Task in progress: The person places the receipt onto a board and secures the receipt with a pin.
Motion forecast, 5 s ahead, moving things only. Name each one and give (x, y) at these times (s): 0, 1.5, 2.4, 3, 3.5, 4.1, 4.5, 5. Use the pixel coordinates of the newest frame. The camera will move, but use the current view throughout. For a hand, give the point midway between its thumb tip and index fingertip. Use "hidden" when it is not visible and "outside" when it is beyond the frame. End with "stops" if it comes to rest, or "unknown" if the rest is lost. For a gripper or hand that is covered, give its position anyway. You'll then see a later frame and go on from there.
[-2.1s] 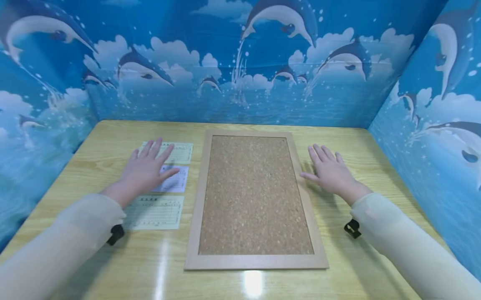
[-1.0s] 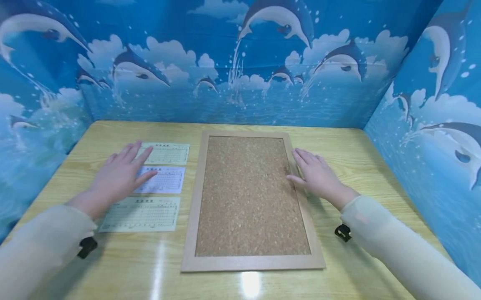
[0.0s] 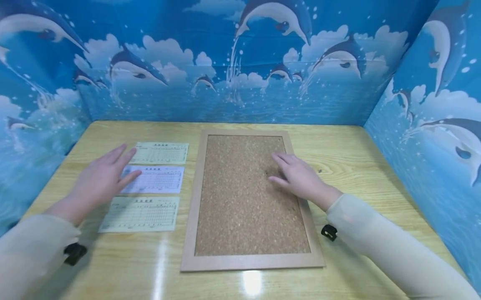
left hand: (137, 161) (117, 175) (118, 183) (113, 188) (111, 194) (112, 197) (113, 199) (113, 202)
right hand: (270, 165) (243, 178) (217, 194) (201, 199) (193, 202) (185, 204) (179, 205) (179, 207)

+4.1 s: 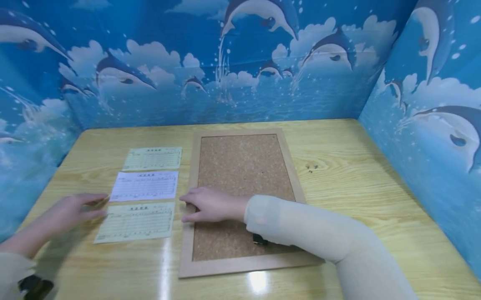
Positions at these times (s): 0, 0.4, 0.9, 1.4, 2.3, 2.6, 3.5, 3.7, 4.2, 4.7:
left hand: (106, 206) (107, 208) (107, 210) (108, 210) (108, 213) (109, 214) stops
right hand: (179, 209) (174, 210) (173, 212) (172, 216) (175, 218) (174, 218) (176, 212) (176, 209) (169, 210) (172, 212)

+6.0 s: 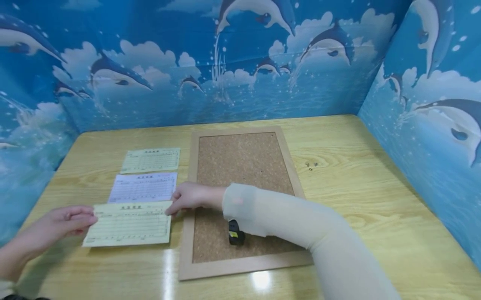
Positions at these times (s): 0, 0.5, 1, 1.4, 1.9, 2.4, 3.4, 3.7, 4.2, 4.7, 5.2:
pale green paper receipt: (129, 223) (138, 222) (149, 217) (155, 212) (165, 209) (175, 208) (199, 202) (205, 201) (213, 198) (221, 192) (230, 188)
left hand: (95, 219) (100, 216) (112, 214) (118, 211) (128, 208) (139, 206) (163, 200) (169, 199) (177, 196) (186, 191) (195, 185)
right hand: (169, 216) (178, 212) (187, 206) (193, 200) (201, 198) (211, 197) (231, 193) (237, 192) (245, 190) (252, 184) (260, 180)

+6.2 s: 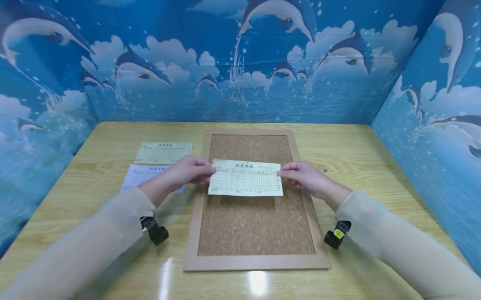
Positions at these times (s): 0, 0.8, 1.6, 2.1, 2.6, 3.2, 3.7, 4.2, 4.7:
pale green paper receipt: (246, 178) (250, 171) (250, 167) (248, 163) (248, 158) (250, 156) stops
left hand: (214, 171) (220, 165) (221, 161) (220, 156) (220, 152) (222, 151) stops
right hand: (277, 174) (280, 166) (279, 164) (280, 165) (279, 159) (278, 156) stops

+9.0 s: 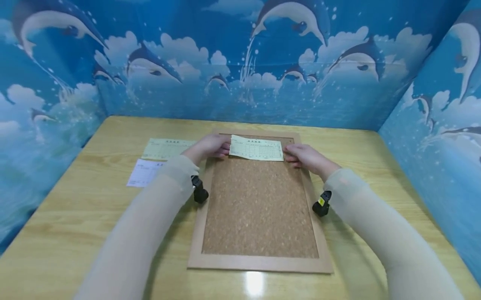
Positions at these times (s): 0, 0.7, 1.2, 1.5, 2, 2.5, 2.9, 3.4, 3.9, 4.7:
left hand: (230, 140) (250, 168) (250, 168) unknown

